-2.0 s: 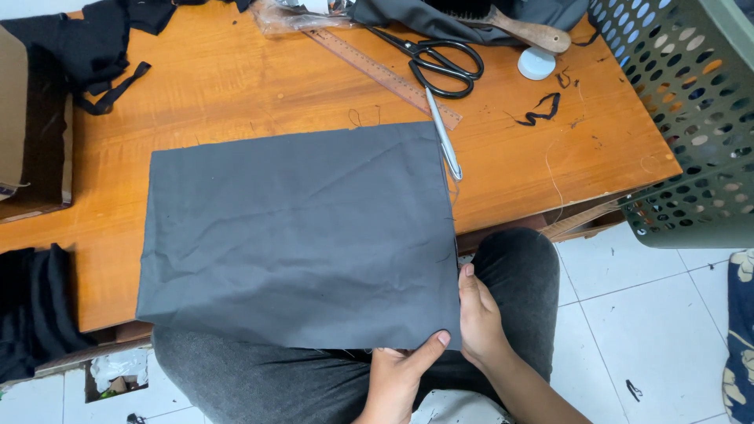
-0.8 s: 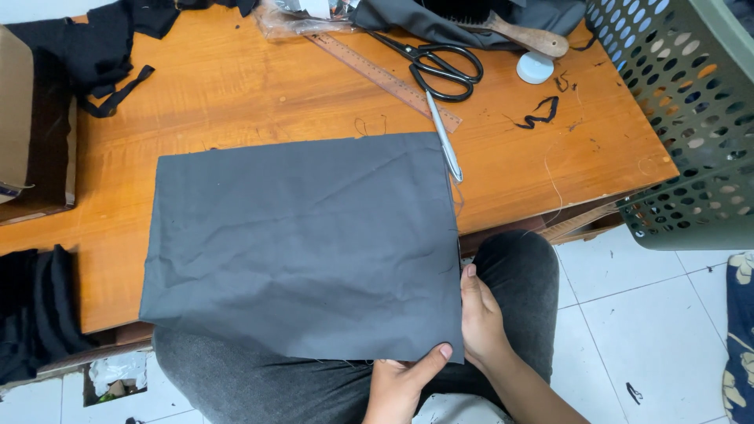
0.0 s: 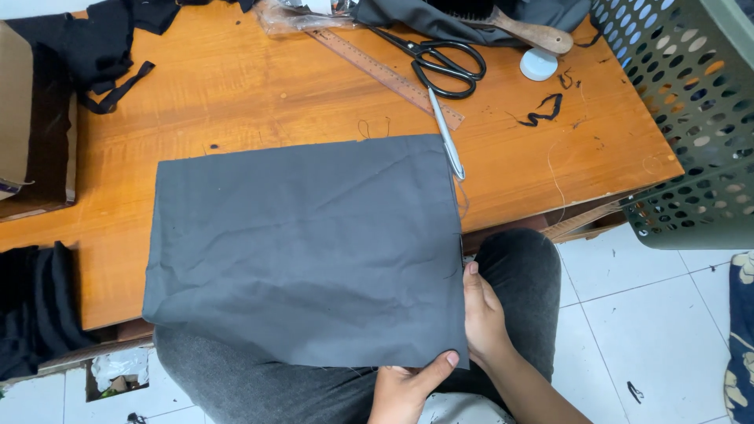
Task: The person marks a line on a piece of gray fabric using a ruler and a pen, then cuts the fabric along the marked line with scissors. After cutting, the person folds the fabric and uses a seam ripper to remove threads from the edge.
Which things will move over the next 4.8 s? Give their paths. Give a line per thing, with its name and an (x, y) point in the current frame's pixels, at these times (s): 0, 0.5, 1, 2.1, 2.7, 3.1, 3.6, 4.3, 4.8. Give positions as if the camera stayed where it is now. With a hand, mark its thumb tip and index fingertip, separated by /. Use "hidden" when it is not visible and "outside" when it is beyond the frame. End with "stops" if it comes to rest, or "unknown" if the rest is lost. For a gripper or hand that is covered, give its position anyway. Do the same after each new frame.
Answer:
gray fabric piece: (307, 253) (311, 256) (311, 257) (260, 195) (232, 196) (236, 195) (220, 214) (267, 214) (308, 182)
small black thread snips: hidden hidden hidden (441, 130) (347, 109) (399, 39) (353, 135) (329, 145) (362, 101)
left hand: (454, 352)/(441, 325) (456, 353)/(443, 325) (454, 356)/(442, 326) (243, 177)/(195, 143) (226, 196)/(173, 164) (227, 182)/(167, 153) (325, 203)/(289, 143) (247, 161)/(191, 168) (243, 107)/(252, 123)
right hand: (475, 265)/(439, 265) (478, 260)/(440, 259) (478, 259)/(440, 262) (414, 145)/(429, 146) (337, 165)/(340, 117) (388, 49)/(416, 54) (350, 140)/(337, 124) (322, 182)/(332, 147) (353, 129)/(357, 118)

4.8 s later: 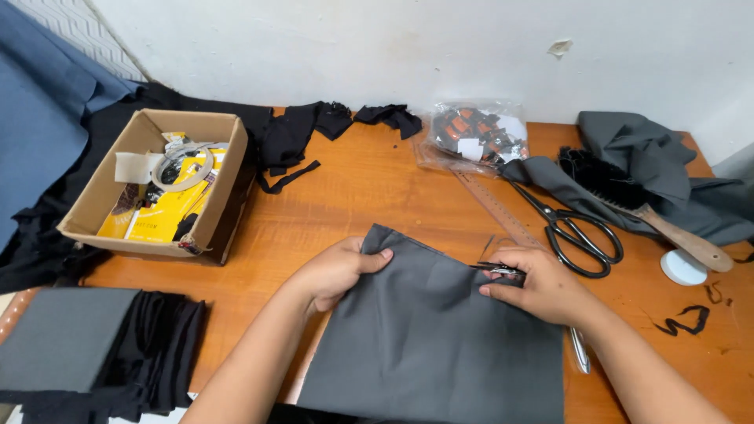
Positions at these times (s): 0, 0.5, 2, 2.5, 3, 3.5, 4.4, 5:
gray fabric piece: (430, 336) (430, 311) (437, 327) (431, 332) (425, 333) stops
small black thread snips: (500, 272) (488, 249) (472, 264) (465, 272) (468, 273) (474, 283) (458, 275) (455, 274)
left hand: (397, 254)/(398, 266) (420, 237)/(404, 227) (419, 263)/(415, 258) (426, 271)/(410, 268) (429, 272)/(424, 252) (429, 273)/(426, 253) (435, 277)/(431, 246) (433, 278)/(432, 247)
right hand: (483, 293)/(490, 286) (472, 266)/(475, 259) (479, 243)/(458, 276) (467, 259)/(459, 294) (464, 256)/(445, 285) (458, 255)/(464, 296) (452, 264)/(479, 297) (454, 263)/(476, 296)

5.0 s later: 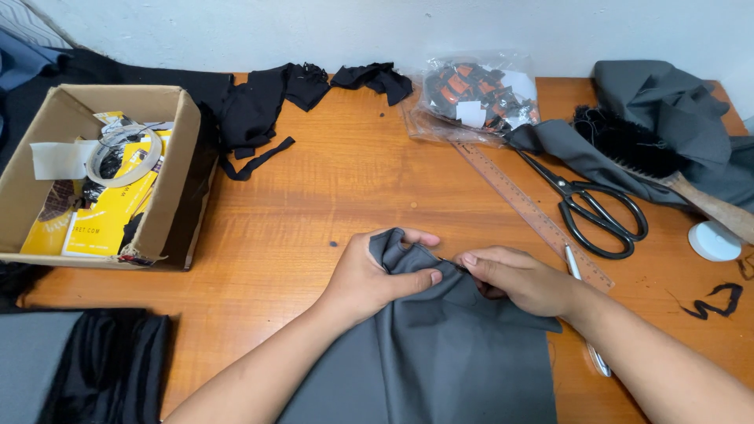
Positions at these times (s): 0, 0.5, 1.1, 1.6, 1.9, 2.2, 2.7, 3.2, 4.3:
small black thread snips: (462, 267) (461, 267) (461, 266) (462, 262) (492, 243) (495, 257) (467, 261) hidden hidden
left hand: (437, 278)/(434, 240) (435, 277)/(431, 240) (436, 280)/(433, 243) (435, 275)/(431, 241) (426, 262)/(416, 255) (420, 254)/(415, 258) (438, 286)/(417, 273) (436, 279)/(400, 277) (432, 270)/(401, 270)
right hand: (460, 255)/(486, 293) (460, 257)/(485, 295) (459, 258)/(488, 293) (463, 249)/(489, 289) (459, 283)/(490, 257) (463, 310)/(499, 273) (470, 237)/(477, 292) (470, 244)/(470, 297) (460, 245)/(486, 295)

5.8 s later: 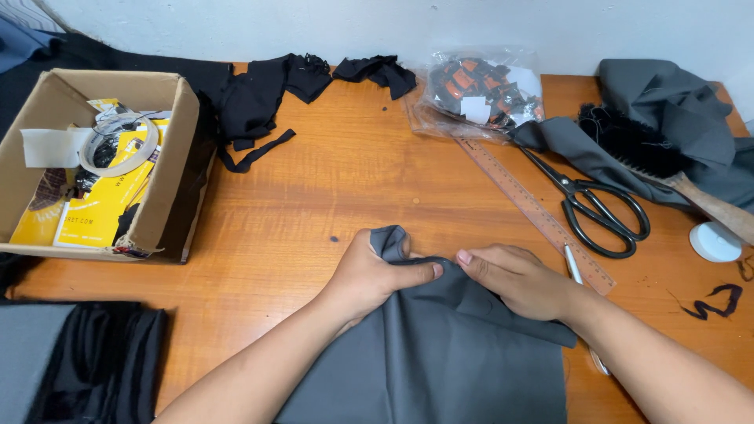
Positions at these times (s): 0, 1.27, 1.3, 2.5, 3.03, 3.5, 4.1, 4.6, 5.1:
left hand: (442, 268)/(407, 267) (444, 269)/(407, 270) (444, 269)/(407, 270) (433, 262)/(418, 257) (435, 259)/(426, 253) stops

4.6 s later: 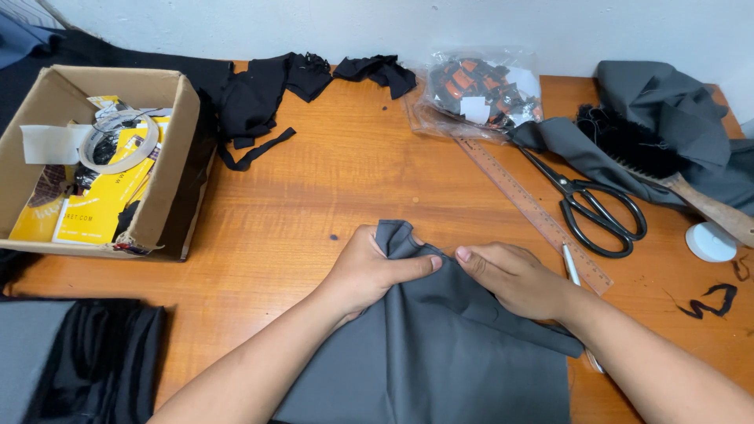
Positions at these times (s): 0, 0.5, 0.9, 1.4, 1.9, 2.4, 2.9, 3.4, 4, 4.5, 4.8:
left hand: (431, 261)/(424, 255) (433, 262)/(425, 255) (435, 264)/(428, 256) (434, 264)/(427, 258) (441, 267)/(433, 265) (442, 269)/(433, 264) (445, 270)/(435, 263) (447, 271)/(437, 268) (436, 257)/(430, 255) (443, 260)/(435, 255) (434, 261)/(426, 259)

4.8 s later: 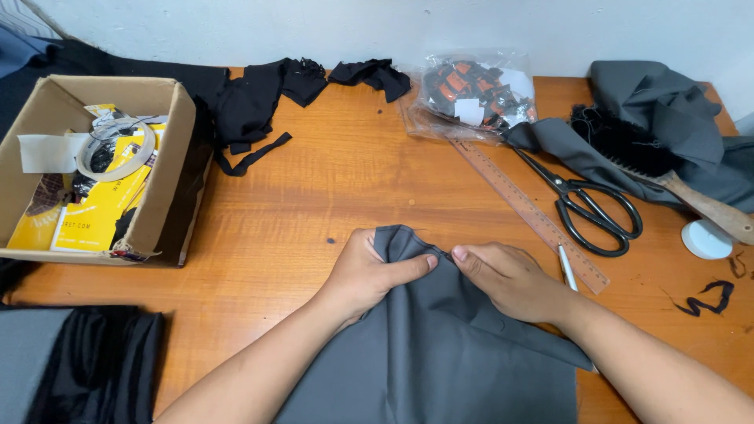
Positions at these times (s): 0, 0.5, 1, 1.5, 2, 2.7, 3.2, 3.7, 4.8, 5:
left hand: (430, 263)/(422, 261) (430, 264)/(425, 262) (437, 262)/(428, 264) (439, 263)/(431, 260) (438, 258)/(434, 255) (440, 261)/(436, 257) stops

